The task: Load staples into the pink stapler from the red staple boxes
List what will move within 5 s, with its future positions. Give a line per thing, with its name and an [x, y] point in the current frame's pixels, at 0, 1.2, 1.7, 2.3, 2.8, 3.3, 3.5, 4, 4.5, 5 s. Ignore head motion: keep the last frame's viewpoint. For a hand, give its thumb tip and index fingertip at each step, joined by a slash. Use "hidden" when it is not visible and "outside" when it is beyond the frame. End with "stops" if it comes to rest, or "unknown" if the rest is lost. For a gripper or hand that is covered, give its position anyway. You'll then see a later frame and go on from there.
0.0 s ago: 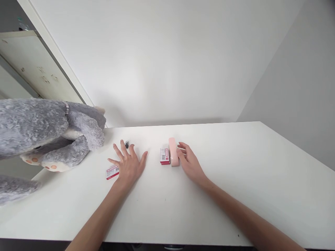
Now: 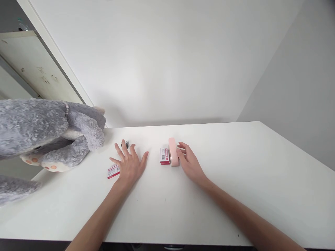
red and white staple box: [115, 170] [140, 157] [152, 152] [162, 155] [164, 153] stops
small black binder clip: [126, 144] [126, 144] [126, 144] [126, 144] [126, 144] [126, 144] [126, 144] [126, 144] [142, 149] [151, 149]
left hand: [147, 153]/[136, 146] [148, 154]/[136, 146] [157, 155]/[150, 144] [156, 154]/[152, 146] [163, 160]/[161, 152] [159, 155]/[158, 150] [154, 152]/[154, 149] [141, 151]/[130, 142] [144, 151]/[142, 142] [150, 153]/[150, 143]

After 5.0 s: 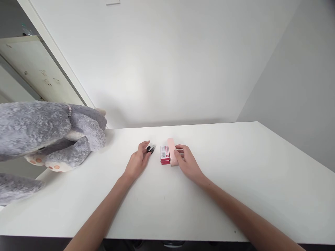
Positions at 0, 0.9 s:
small black binder clip: [150, 149] [162, 145]
left hand: [150, 153]/[150, 143] [151, 155]/[157, 142]

